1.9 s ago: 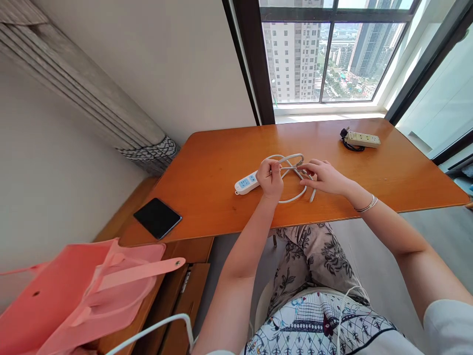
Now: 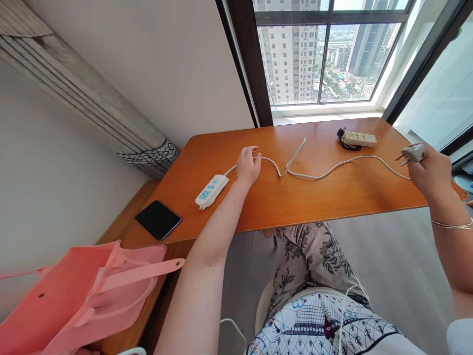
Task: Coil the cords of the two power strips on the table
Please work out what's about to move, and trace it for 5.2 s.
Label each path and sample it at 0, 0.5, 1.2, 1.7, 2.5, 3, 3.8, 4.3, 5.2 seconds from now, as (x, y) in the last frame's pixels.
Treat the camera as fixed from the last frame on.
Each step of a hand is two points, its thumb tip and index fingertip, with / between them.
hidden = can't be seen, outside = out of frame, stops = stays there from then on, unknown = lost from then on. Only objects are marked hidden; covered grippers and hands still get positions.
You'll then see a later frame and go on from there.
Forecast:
white power strip with blue sockets and grey-white cord: (212, 190) (213, 191) (213, 192) (213, 191) (212, 191) (203, 197) (208, 193) (207, 194) (211, 191)
left hand: (258, 155)/(258, 149) (323, 192)/(321, 189) (243, 156)/(254, 168) (294, 190)/(295, 193) (227, 160)/(239, 184) (204, 163)/(219, 182) (217, 154)/(227, 158) (211, 150)/(224, 157) (312, 177)/(318, 181)
right hand: (403, 152)/(403, 155) (318, 186)/(314, 178) (345, 163)/(346, 174) (414, 152)/(402, 153) (329, 180)/(324, 165) (334, 149)/(339, 152) (315, 208)/(297, 193) (304, 226)/(299, 225) (387, 62)/(366, 67)

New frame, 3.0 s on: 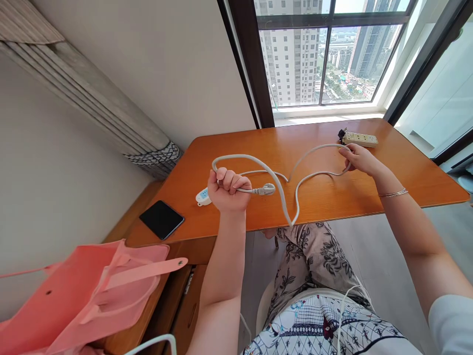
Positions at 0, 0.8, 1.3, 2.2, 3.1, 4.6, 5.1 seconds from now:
white power strip with blue sockets and grey-white cord: (205, 196) (210, 192) (209, 194) (213, 190) (214, 190) (209, 188) (208, 189)
left hand: (207, 163)/(221, 182) (219, 154)/(229, 158) (213, 150)/(226, 157) (312, 178)/(318, 181) unknown
right hand: (335, 149)/(339, 153) (315, 208)/(297, 193) (304, 226)/(300, 225) (387, 63)/(365, 68) (380, 147)/(381, 153) (322, 171)/(321, 173) (312, 210)/(310, 209)

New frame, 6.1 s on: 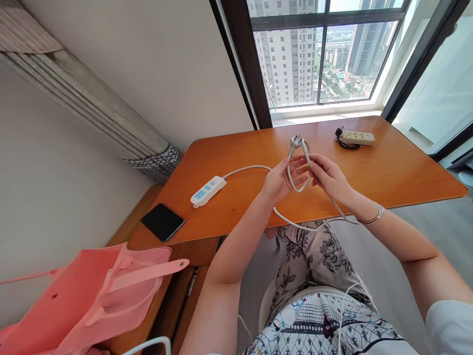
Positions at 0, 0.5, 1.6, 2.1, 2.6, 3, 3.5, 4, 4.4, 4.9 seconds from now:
left hand: (288, 158)/(299, 157) (288, 163)/(302, 159) (257, 158)/(258, 169) (268, 164)/(265, 179) (293, 169)/(289, 185) (322, 186)/(317, 196) (334, 197)/(321, 200) (295, 192)/(290, 198) (279, 176)/(285, 194) (278, 183)/(298, 197)
right hand: (307, 163)/(299, 160) (297, 191)/(287, 183) (319, 208)/(327, 213) (331, 176)/(324, 173) (329, 163)/(317, 160) (337, 153)/(305, 156) (342, 156)/(306, 155) (321, 164)/(311, 158) (314, 163)/(313, 180) (317, 166)/(317, 182)

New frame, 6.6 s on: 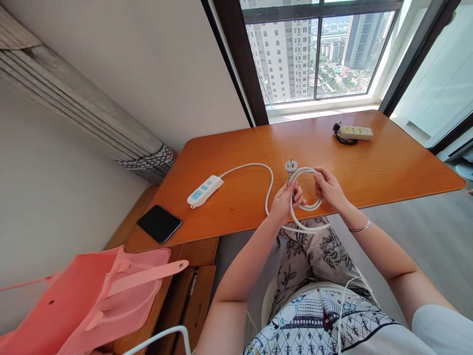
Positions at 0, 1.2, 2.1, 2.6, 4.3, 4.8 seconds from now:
left hand: (297, 174)/(295, 188) (300, 189)/(301, 190) (309, 186)/(305, 191) (272, 164)/(276, 175) (317, 199)/(309, 199) unknown
right hand: (311, 172)/(311, 173) (314, 170)/(310, 175) (306, 175)/(315, 184) (316, 188)/(305, 181) (300, 214)/(310, 201) (289, 209)/(284, 213)

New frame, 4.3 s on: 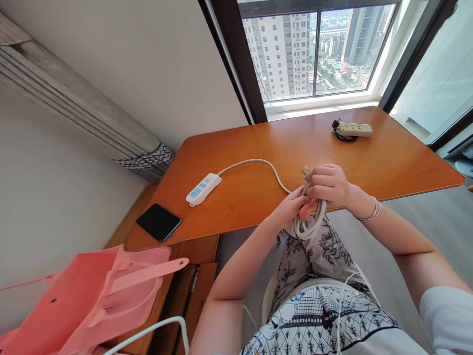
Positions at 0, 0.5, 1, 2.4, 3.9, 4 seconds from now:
white power strip with blue sockets and grey-white cord: (204, 188) (205, 188) (204, 187) (234, 199) (256, 200) (256, 202)
right hand: (299, 211)/(309, 199) (288, 206)/(283, 210) (290, 185)/(278, 150) (291, 195)/(279, 185) (285, 201)/(282, 192) (284, 198)/(280, 190)

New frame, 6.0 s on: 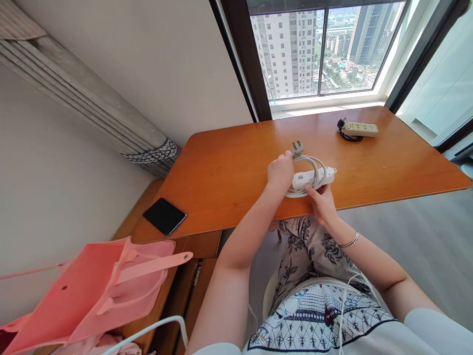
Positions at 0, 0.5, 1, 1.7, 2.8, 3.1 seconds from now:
white power strip with blue sockets and grey-white cord: (313, 178) (321, 178) (325, 179) (323, 189) (321, 183) (320, 185)
left hand: (285, 161)/(289, 161) (310, 161)/(300, 171) (302, 158)/(299, 170) (273, 154)/(276, 167) (310, 171)/(309, 182) (308, 171)/(304, 179)
right hand: (306, 185)/(316, 175) (318, 178)/(318, 175) (345, 172)/(322, 173) (316, 195)/(327, 180) (325, 174)/(339, 159) (321, 173)/(324, 174)

